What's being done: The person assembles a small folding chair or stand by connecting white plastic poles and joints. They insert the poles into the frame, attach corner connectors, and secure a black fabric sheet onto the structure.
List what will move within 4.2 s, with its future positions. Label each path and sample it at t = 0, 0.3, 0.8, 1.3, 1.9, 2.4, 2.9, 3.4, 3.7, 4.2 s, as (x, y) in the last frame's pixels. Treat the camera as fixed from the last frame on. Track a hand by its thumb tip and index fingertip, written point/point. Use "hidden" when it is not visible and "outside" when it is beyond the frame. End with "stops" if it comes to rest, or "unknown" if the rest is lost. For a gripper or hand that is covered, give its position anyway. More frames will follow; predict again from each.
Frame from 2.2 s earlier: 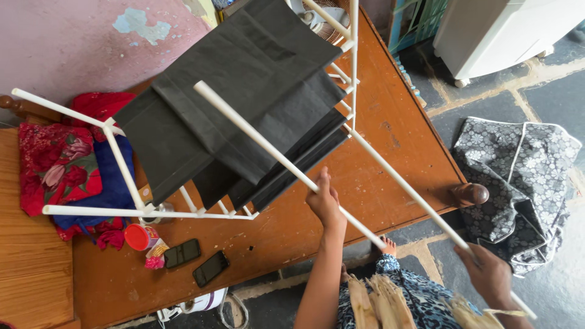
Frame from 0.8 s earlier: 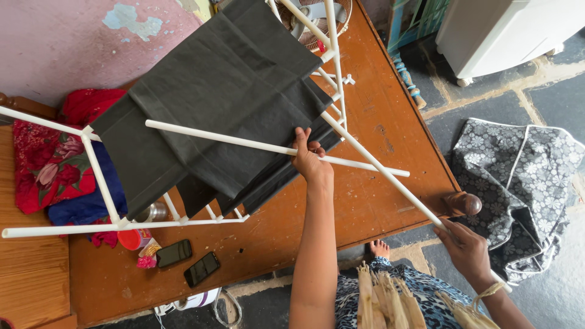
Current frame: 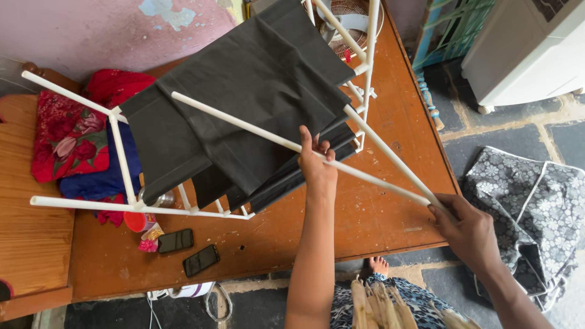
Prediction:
black fabric sheet: (258, 102) (258, 104) (271, 106) (265, 106) (261, 102) (257, 97) (249, 115) (249, 115) (249, 115) (253, 124)
long white plastic pole: (411, 175) (405, 176) (381, 155) (354, 124) (300, 64) (292, 57) (315, 81) stops
long white plastic pole: (300, 149) (298, 144) (318, 166) (308, 172) (301, 187) (290, 187) (363, 209) (355, 262) (383, 271) (380, 274)
left hand: (303, 127)/(318, 135) (314, 122)/(322, 135) (344, 153)/(347, 170) (330, 159)/(336, 176) (309, 172)/(315, 181) (301, 187)/(307, 195) (304, 220)/(312, 211) (345, 262)/(344, 249) (272, 230)/(271, 225) (264, 204)/(245, 197)
right hand: (431, 209)/(436, 196) (429, 212)/(431, 193) (381, 170)/(388, 148) (397, 186)/(397, 177) (354, 122)/(371, 114) (352, 92)/(364, 87) (345, 232)/(350, 223) (369, 270)/(365, 251) (401, 282)/(400, 267) (367, 271)/(368, 256)

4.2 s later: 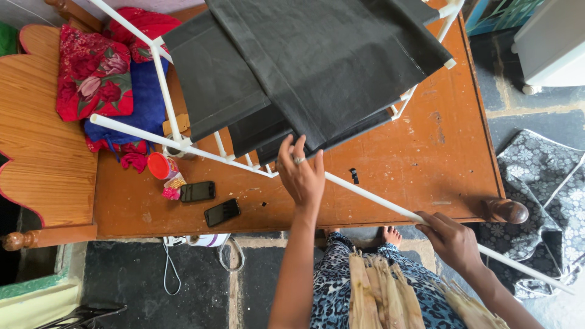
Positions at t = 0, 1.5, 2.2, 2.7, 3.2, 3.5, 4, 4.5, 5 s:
black fabric sheet: (329, 53) (336, 60) (325, 53) (347, 50) (351, 54) (353, 58) (348, 65) (327, 64) (358, 88)
long white plastic pole: (402, 16) (402, 16) (402, 16) (402, 16) (402, 16) (388, 3) outside (358, 2) (350, 53)
long white plastic pole: (439, 228) (372, 180) (318, 113) (311, 96) (310, 101) (308, 115) (341, 121) (329, 105) (313, 98)
left hand: (319, 149)/(302, 139) (359, 172)/(355, 172) (368, 168)/(365, 171) (409, 172)/(403, 173) (290, 118)/(288, 108) (290, 117)/(287, 106) (318, 131)/(317, 120) (308, 127)/(299, 107) (318, 87)/(284, 73)
right hand: (418, 227)/(420, 212) (385, 201)/(387, 191) (401, 196)/(405, 182) (434, 152)/(432, 141) (481, 106)/(482, 112) (401, 26)/outside (375, 1)/outside (359, 16)/outside (414, 73)/(412, 45)

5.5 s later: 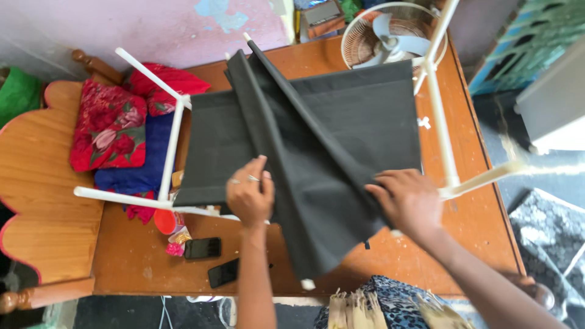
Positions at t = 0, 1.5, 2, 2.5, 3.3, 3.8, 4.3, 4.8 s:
black fabric sheet: (306, 178) (255, 169) stops
long white plastic pole: (318, 133) (354, 79) stops
long white plastic pole: (270, 169) (303, 108) stops
white plastic corner connector: hidden (356, 93) (356, 93) (356, 93) (356, 93) (356, 93) (356, 101) (412, 112)
white plastic corner connector: (309, 83) (309, 83) (309, 83) (309, 83) (319, 75) (356, 82) (362, 88) hidden
left hand: (263, 171)/(262, 156) (578, 232)/(574, 222) (454, 142)/(448, 137) (343, 84)/(331, 80) (317, 75)/(314, 72) (367, 82)/(356, 79) (367, 89)/(362, 87) (434, 101)/(430, 96)
right hand: (369, 187)/(380, 180) (486, 213)/(484, 215) (435, 156)/(445, 142) (439, 149)/(452, 136) (443, 151)/(452, 140) (440, 148)/(448, 138) (441, 142)/(452, 132) (439, 129)/(449, 117)

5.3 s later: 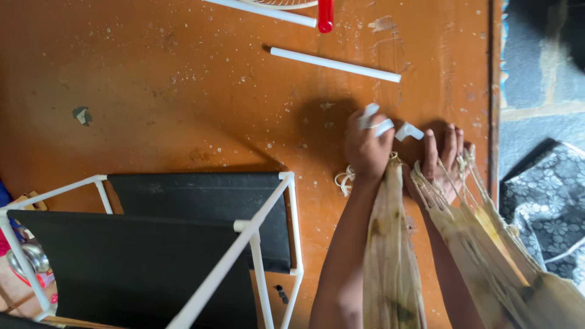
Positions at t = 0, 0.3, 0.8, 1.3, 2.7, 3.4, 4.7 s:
white pole rack with black shelves: (155, 256) (155, 256) (155, 256) (155, 256) outside outside outside
white plastic corner connector: (409, 132) (410, 133) (448, 281) outside hidden hidden hidden
white plastic corner connector: (382, 127) (369, 213) (387, 295) outside outside outside hidden
white plastic corner connector: (368, 113) (375, 230) (377, 303) outside outside outside outside
left hand: (387, 126)/(383, 117) (382, 233)/(379, 225) outside outside unknown
right hand: (403, 160)/(431, 129) (400, 152)/(408, 127) (439, 300)/(444, 277) outside unknown

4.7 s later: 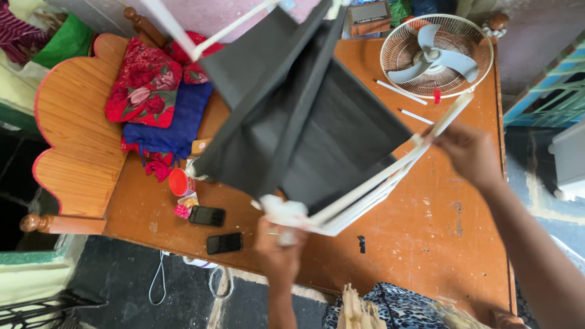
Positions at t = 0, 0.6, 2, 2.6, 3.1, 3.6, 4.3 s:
white pole rack with black shelves: (306, 123) (298, 134) (301, 138) (300, 137) (301, 134) (345, 135) (336, 132)
white plastic corner connector: hidden (341, 214) (410, 154) (406, 164) (410, 150) hidden hidden
white plastic corner connector: (287, 238) (335, 249) (371, 206) (386, 201) (215, 231) (314, 239) hidden
left hand: (303, 224)/(296, 217) (326, 230)/(327, 203) (399, 194)/(396, 177) (409, 184)/(404, 172) (232, 215)/(209, 201) (328, 231)/(333, 214) (208, 119)/(205, 115)
right hand: (430, 139)/(425, 132) (448, 189)/(447, 183) (421, 172)/(418, 149) (422, 173)/(415, 157) (386, 191)/(389, 180) (467, 202)/(484, 187) (475, 215)/(478, 212)

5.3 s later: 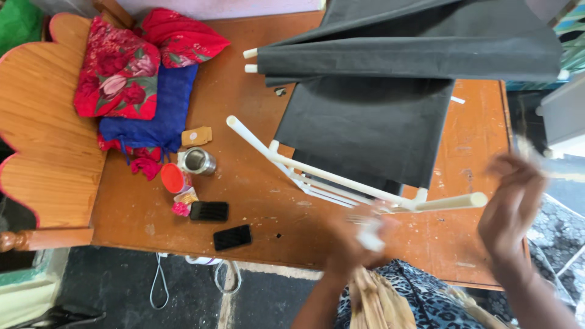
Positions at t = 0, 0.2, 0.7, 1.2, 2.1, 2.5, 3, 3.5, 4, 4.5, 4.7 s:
white pole rack with black shelves: (370, 110) (370, 110) (388, 105) (407, 102) (407, 102) (407, 102) (407, 102) (407, 102) (407, 102) (394, 95) (397, 88)
white plastic corner connector: (369, 235) (261, 195) (307, 216) (426, 226) (535, 211) outside outside (570, 136) outside outside hidden
white plastic corner connector: hidden hidden (304, 227) (397, 229) (465, 227) (501, 189) (441, 170) (466, 168) (435, 186) (377, 136) (345, 130)
left hand: (387, 227)/(383, 206) (266, 180)/(236, 169) (316, 203)/(310, 192) (388, 203)/(421, 203) (514, 223)/(514, 208) (554, 190)/(557, 164) (477, 177)/(457, 154) (473, 171)/(470, 144) (457, 204)/(424, 153) (328, 167)/(318, 151) (337, 161)/(323, 137)
right hand: (504, 185)/(503, 167) (412, 238)/(438, 208) (491, 184)/(495, 170) (429, 254)/(442, 225) (543, 233)/(546, 227) (570, 192)/outside (579, 152)/outside (563, 154)/(566, 126) (452, 191)/(455, 173) (388, 149)/(390, 122) (354, 139)/(354, 121)

